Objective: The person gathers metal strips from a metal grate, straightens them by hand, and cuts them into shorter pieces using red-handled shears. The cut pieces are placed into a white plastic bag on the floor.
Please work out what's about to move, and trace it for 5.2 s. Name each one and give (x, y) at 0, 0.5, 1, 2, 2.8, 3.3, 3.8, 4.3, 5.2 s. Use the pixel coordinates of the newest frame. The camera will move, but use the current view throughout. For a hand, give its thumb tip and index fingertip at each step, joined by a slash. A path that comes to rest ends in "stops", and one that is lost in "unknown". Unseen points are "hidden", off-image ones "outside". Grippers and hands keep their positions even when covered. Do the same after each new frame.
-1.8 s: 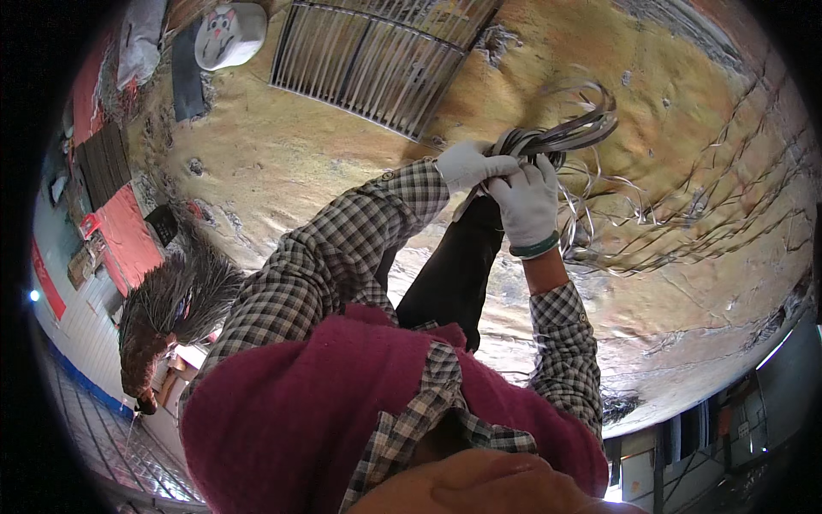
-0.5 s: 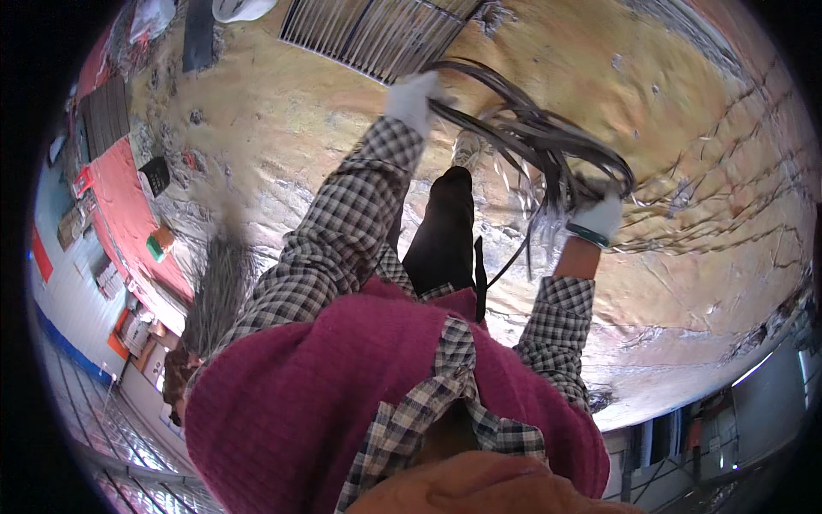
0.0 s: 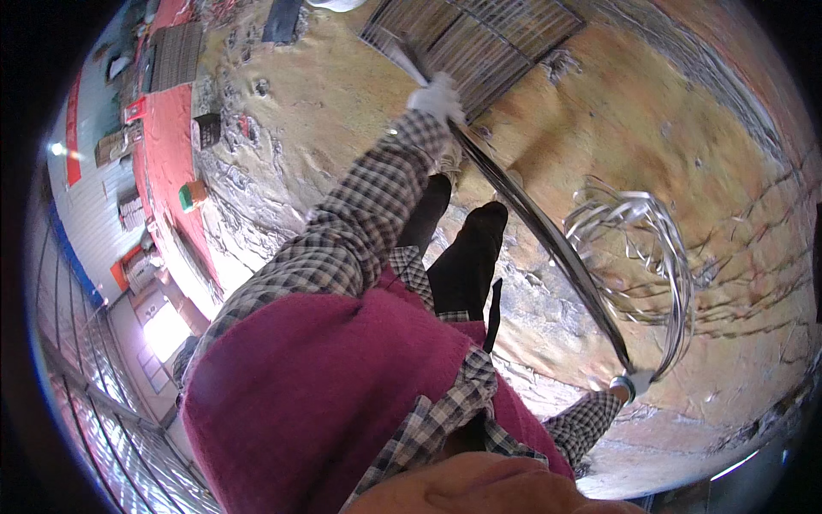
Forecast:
bundle of long gray-brown strips: (572, 263) (542, 181) (533, 179) (539, 177) (490, 229) (498, 195) (503, 189) (538, 171) (534, 171)
left hand: (443, 76)/(444, 86) (548, 183)/(541, 201) (528, 157)/(543, 185) (532, 195)/(528, 211) (452, 183)/(456, 196) (451, 170)/(459, 181) (470, 154)/(474, 165) (512, 183)/(515, 197) (506, 212)/(502, 221)
right hand: (653, 366)/(639, 366) (623, 207)/(616, 191) (624, 160)/(611, 152) (581, 145)/(569, 141) (522, 194)/(541, 194) (468, 211)/(469, 207) (588, 240)/(585, 233) (545, 217)/(546, 212) (546, 177)/(547, 168)

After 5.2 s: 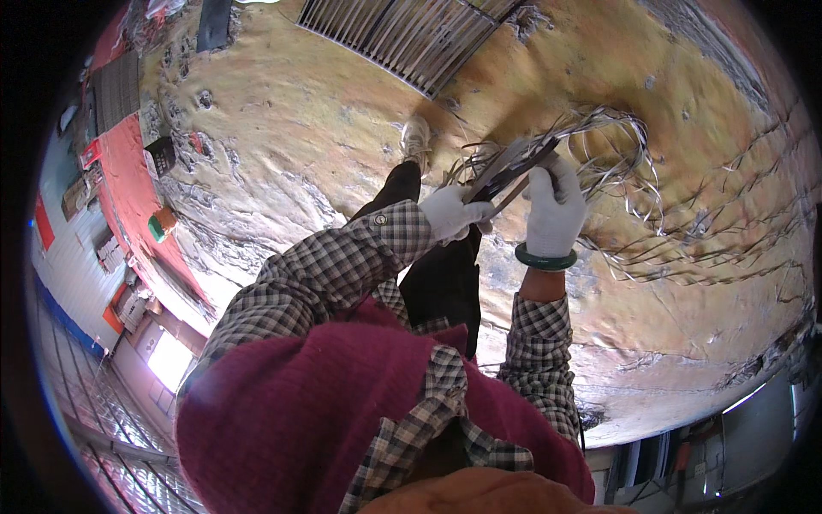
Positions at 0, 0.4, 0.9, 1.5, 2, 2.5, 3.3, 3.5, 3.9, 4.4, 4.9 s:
bundle of long gray-brown strips: (520, 161) (512, 160) (486, 155) (484, 141) (468, 129) (476, 144) (346, 197) (348, 154) (378, 98) (451, 99) (448, 116)
left hand: (492, 209)/(488, 218) (494, 203)/(495, 219) (467, 156)/(476, 165) (474, 161)/(473, 182) (454, 162)/(447, 188) (444, 207)/(431, 208) (240, 245)/(240, 227) (270, 204)/(268, 183) (411, 160)/(415, 145) (404, 130)/(399, 127) (416, 129)/(410, 129)
right hand: (538, 171)/(537, 159) (566, 163)/(559, 158) (540, 169)/(538, 166) (511, 139)/(500, 135) (471, 122)/(458, 114) (521, 144)/(521, 149) (540, 137)/(552, 128) (422, 95)/(421, 111) (450, 36)/(444, 56) (536, 28)/(535, 39) (497, 28)/(504, 31)

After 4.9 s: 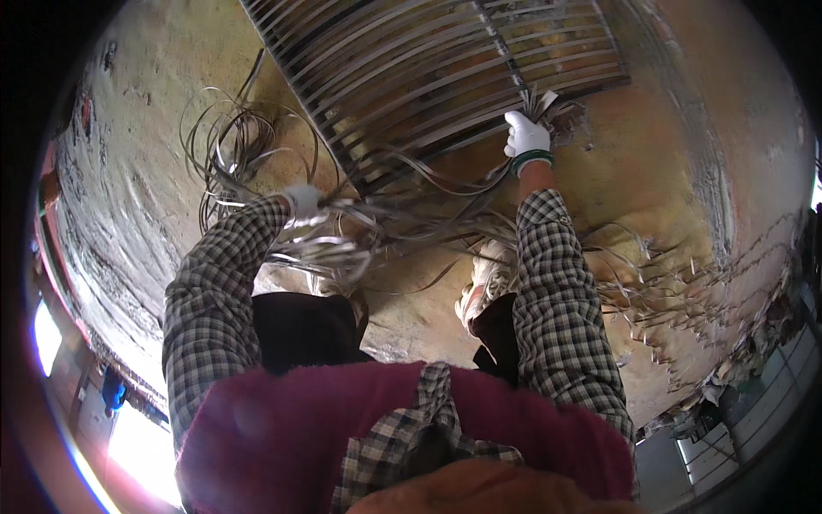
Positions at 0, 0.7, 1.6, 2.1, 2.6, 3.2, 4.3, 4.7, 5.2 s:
bundle of long gray-brown strips: (372, 218) (421, 232) (452, 241) (459, 239) (457, 242) (454, 252) (488, 261) (428, 209) (437, 212)
slatted metal grate frame: (430, 71) (430, 71) (430, 71) (430, 71) (430, 71) (457, 79) (537, 66) (542, 54) (552, 82)
left hand: (318, 213)/(310, 207) (311, 227)/(308, 202) (476, 187)/(457, 182) (468, 185)/(448, 180) (476, 192)/(451, 184) (490, 209)/(461, 204) (450, 313)/(444, 294) (402, 272)/(389, 256) (384, 248)/(377, 228)
right hand: (508, 111)/(514, 119) (600, 137)/(589, 150) (559, 109)/(548, 126) (544, 105)/(538, 126) (549, 107)/(551, 122) (573, 98)/(563, 105) (674, 74)/(669, 83) (678, 80)/(674, 78) (689, 105)/(682, 104)

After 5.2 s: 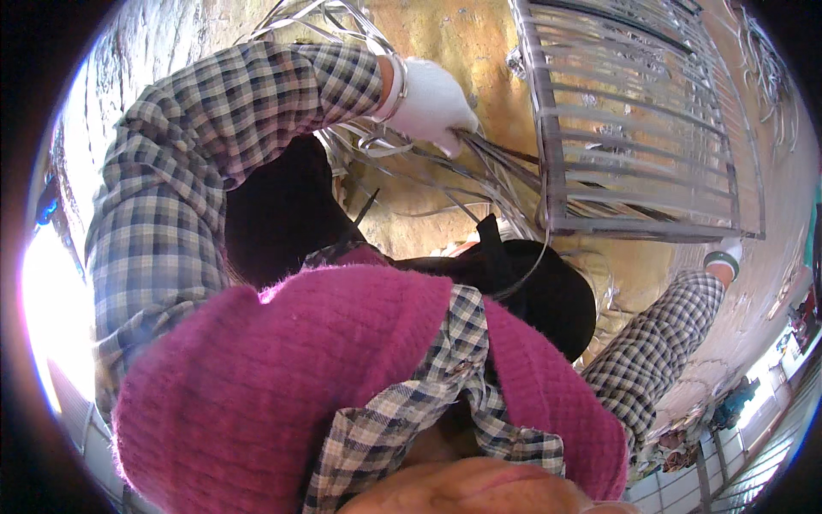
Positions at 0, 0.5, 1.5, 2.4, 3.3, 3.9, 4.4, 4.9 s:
bundle of long gray-brown strips: (488, 161) (492, 265) (481, 231) (521, 114) (499, 32) (500, 58) (481, 42) (470, 26)
slatted metal grate frame: (642, 128) (639, 170) (645, 149) (657, 145) (658, 163) (637, 159) (641, 130) (652, 122)
left hand: (447, 145)/(448, 123) (459, 268)/(466, 258) (433, 254)/(435, 233) (529, 57)/(559, 51) (553, 107)/(552, 104) (541, 129)/(538, 125) (547, 140)/(542, 136) (550, 134)/(565, 136)
right hand: (734, 223)/(727, 219) (732, 229)/(726, 226) (738, 220)/(730, 218) (716, 252)/(708, 249) (695, 272)/(679, 266) (531, 158)/(556, 152) (542, 145)/(554, 150) (548, 162)/(563, 176)

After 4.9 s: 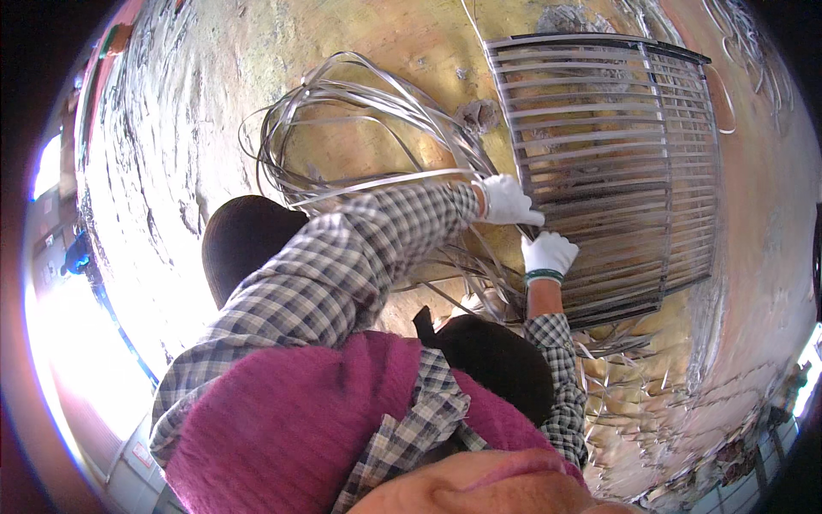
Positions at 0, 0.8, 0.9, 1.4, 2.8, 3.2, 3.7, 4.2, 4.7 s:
bundle of long gray-brown strips: (430, 122) (486, 192) (486, 192) (491, 202) (474, 170) (593, 287) (598, 302) (522, 214) (492, 211)
slatted metal grate frame: (610, 180) (616, 223) (616, 223) (614, 216) (642, 255) (658, 319) (652, 332) (602, 320) (604, 321)
left hand: (517, 214)/(533, 211) (458, 138)/(464, 140) (459, 138)/(464, 139) (473, 141)/(471, 140) (502, 241)/(505, 238) (633, 207)/(672, 227) (668, 220)/(679, 218) (575, 269)/(557, 261) (554, 274)/(539, 268)
right hand: (524, 236)/(541, 246) (557, 319)/(573, 315) (557, 319)/(573, 315) (564, 320)/(586, 304) (496, 296)/(506, 292) (506, 415)/(513, 412) (497, 413)/(501, 407) (484, 402)/(497, 395) (530, 278)/(551, 274)

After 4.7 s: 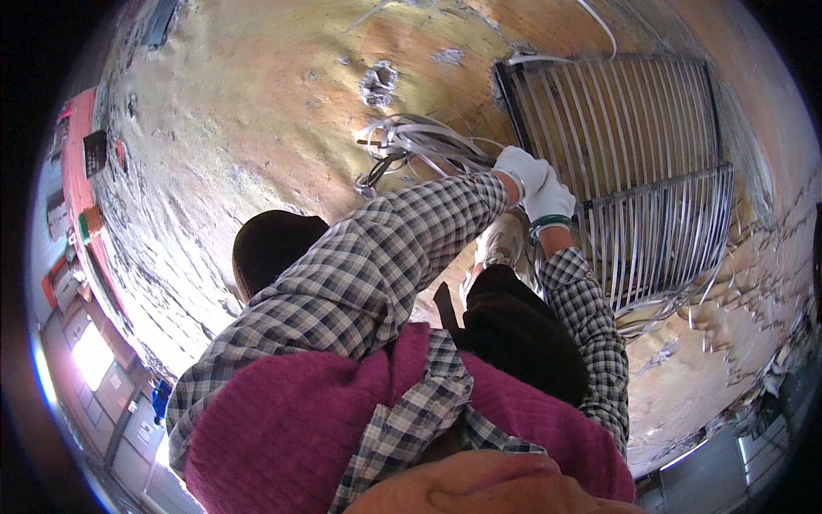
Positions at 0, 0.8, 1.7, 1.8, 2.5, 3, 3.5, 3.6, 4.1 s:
bundle of long gray-brown strips: (450, 148) (503, 116) (526, 81) (525, 87) (544, 100) (522, 95) (487, 123) (485, 119) (507, 97)
slatted metal grate frame: (623, 186) (634, 196) (661, 202) (659, 202) (660, 210) (651, 208) (644, 212) (647, 208) (652, 203)
left hand: (542, 168)/(528, 172) (452, 58)/(477, 45) outside (437, 10)/(435, 9) (468, 36)/(461, 32) (463, 51)/(465, 51) (421, 86)/(423, 87) (418, 84)/(421, 88) (443, 41)/(468, 53)
right hand: (524, 186)/(544, 171) (552, 240)/(568, 235) (622, 244)/(637, 240) (614, 249)/(631, 244) (602, 255)/(615, 251) (582, 246)/(594, 246) (582, 247)/(593, 243) (582, 246)/(593, 242) (577, 239)/(587, 235)

